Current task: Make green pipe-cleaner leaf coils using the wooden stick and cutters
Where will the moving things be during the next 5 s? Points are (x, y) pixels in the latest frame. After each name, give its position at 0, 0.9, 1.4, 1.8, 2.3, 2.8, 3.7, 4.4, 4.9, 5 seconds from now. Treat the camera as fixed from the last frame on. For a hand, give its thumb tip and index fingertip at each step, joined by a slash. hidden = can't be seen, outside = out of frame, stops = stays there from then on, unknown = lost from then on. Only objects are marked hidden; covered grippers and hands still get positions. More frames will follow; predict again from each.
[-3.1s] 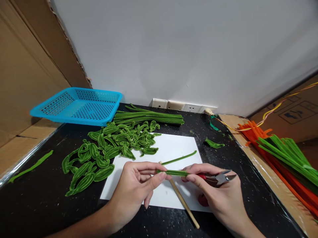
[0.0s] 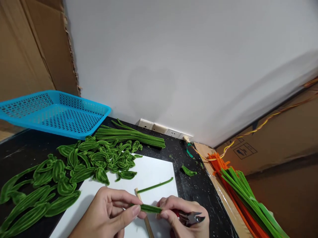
red-handled wire cutters: hidden outside (184, 232) (181, 226) (176, 236) (178, 228) outside (174, 227) (173, 211) (172, 210)
folded green pipe cleaner: (151, 209) (133, 224) (147, 224) (152, 212) (150, 216) (152, 210) (141, 217) (145, 207) (138, 195) (138, 194)
left hand: (143, 202)/(139, 208) (149, 223)/(144, 228) (148, 231)/(144, 226) (149, 221)/outside (153, 237)/outside (141, 211)/(137, 231) (134, 223)/(140, 226) (144, 213)/(141, 217) (142, 198)/(141, 208) (142, 196)/(144, 204)

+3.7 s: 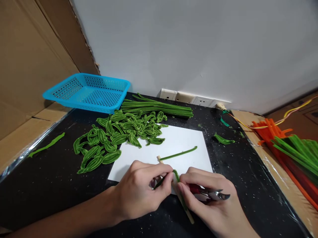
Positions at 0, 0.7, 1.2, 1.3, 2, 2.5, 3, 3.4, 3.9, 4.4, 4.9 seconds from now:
red-handled wire cutters: (209, 194) (214, 184) (210, 172) (208, 171) (205, 170) (220, 161) (206, 170) (206, 180) (193, 194) (196, 196) (196, 199)
folded green pipe cleaner: (175, 173) (179, 166) (171, 155) (170, 154) (176, 169) (171, 168) (168, 157) (168, 157) (178, 167) (183, 172) (185, 181)
left hand: (170, 176)/(175, 179) (178, 170)/(176, 172) (176, 158)/(175, 166) (175, 156)/(177, 163) (177, 162)/(181, 178) (181, 172)/(185, 185) (165, 154)/(164, 167) (168, 150)/(168, 161) (175, 167)/(174, 173) (178, 176)/(179, 182) (175, 180)/(181, 192)
right hand: (179, 183)/(182, 198) (184, 173)/(183, 182) (191, 162)/(190, 154) (190, 167)/(188, 158) (195, 167)/(195, 168) (200, 162)/(202, 169) (189, 172)/(196, 182) (202, 185)/(204, 199) (183, 203)/(185, 212) (181, 201)/(178, 194) (181, 208)/(179, 196)

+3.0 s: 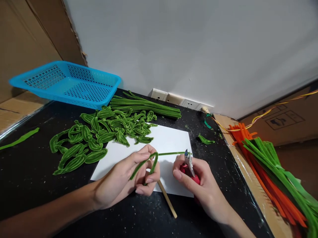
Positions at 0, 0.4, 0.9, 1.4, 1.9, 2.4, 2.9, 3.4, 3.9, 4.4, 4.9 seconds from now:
red-handled wire cutters: (189, 167) (188, 176) (176, 190) (179, 191) (179, 194) (180, 208) (178, 209) (176, 209) (176, 207) (177, 215) (176, 212)
folded green pipe cleaner: (155, 155) (156, 155) (165, 165) (168, 169) (170, 178) (171, 193) (170, 196) (169, 195) (169, 194) (168, 203) (168, 198)
left hand: (152, 152)/(151, 165) (156, 149)/(155, 159) (162, 164)/(160, 171) (163, 173)/(164, 179) (160, 177)/(166, 188) (154, 178)/(168, 196) (156, 182)/(170, 198) (156, 184)/(166, 198) (153, 183)/(166, 200) (155, 189)/(166, 207) (153, 182)/(164, 202)
right hand: (174, 169)/(179, 179) (184, 181)/(186, 194) (166, 199)/(169, 207) (165, 196)/(163, 191) (165, 203)/(163, 192) outside/(166, 203) outside/(176, 223) (155, 229)/(174, 224) (153, 228)/(175, 224) outside/(177, 231) outside/(178, 228)

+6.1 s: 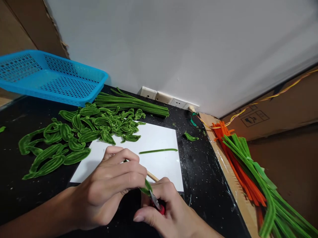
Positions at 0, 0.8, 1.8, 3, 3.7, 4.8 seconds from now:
red-handled wire cutters: (157, 203) (167, 190) (178, 199) (167, 193) (175, 176) (174, 177)
folded green pipe cleaner: (147, 188) (147, 174) (143, 161) (145, 163) (151, 168) (152, 168)
short green pipe-cleaner offcut: hidden (145, 178) (142, 187) stops
left hand: (131, 176)/(142, 192) (136, 166)/(145, 172) (150, 159)/(147, 164) (152, 161)/(152, 163) (152, 177)/(163, 165) (146, 172)/(154, 172)
right hand: (131, 223)/(156, 217) (149, 197)/(157, 200) (161, 175)/(160, 177) (158, 176)/(153, 177) (160, 168)/(159, 172) (158, 169)/(156, 165)

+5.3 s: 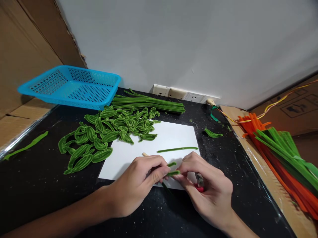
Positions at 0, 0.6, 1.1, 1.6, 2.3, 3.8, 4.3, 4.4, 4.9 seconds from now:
red-handled wire cutters: (200, 182) (202, 180) (202, 179) (202, 176) (200, 181) (199, 173) (189, 159) (190, 158) (183, 156)
folded green pipe cleaner: (172, 172) (170, 169) (171, 169) (172, 169) (174, 171) (173, 166) (172, 167) (178, 178) (170, 164)
left hand: (170, 168)/(164, 183) (171, 173)/(161, 181) (166, 170)/(160, 183) (163, 169)/(159, 184) (167, 172)/(161, 188) (171, 167)/(174, 172) (166, 167)/(167, 172) (169, 178)/(171, 182) (169, 168)/(169, 167)
right hand: (178, 173)/(179, 178) (180, 172)/(179, 176) (180, 171)/(180, 175) (178, 169)/(178, 163) (180, 172)/(176, 171) (178, 166)/(176, 166) (183, 156)/(176, 146) (183, 155)/(177, 147) (178, 155)/(175, 147)

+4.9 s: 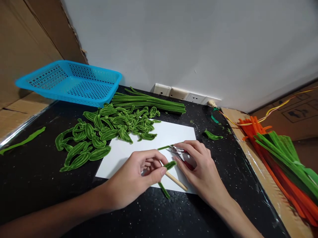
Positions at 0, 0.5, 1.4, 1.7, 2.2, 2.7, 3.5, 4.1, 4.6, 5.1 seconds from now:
folded green pipe cleaner: (169, 165) (172, 168) (173, 171) (169, 175) (169, 170) (165, 170) (168, 172) (169, 174) (168, 172) (169, 171)
left hand: (168, 169)/(168, 168) (170, 169)/(167, 172) (174, 170)/(165, 177) (175, 172)/(168, 178) (171, 165)/(166, 172) (168, 175)/(167, 173) (171, 168)/(165, 176) (170, 176)/(170, 179) (174, 177)/(170, 178) (176, 173)/(169, 174)
right hand: (177, 156)/(174, 148) (178, 171)/(174, 167) (178, 173)/(176, 170) (179, 175)/(173, 177) (177, 174)/(173, 174) (172, 176)/(172, 185) (180, 175)/(172, 179) (176, 172)/(174, 178) (178, 173)/(176, 179) (179, 172)/(176, 179)

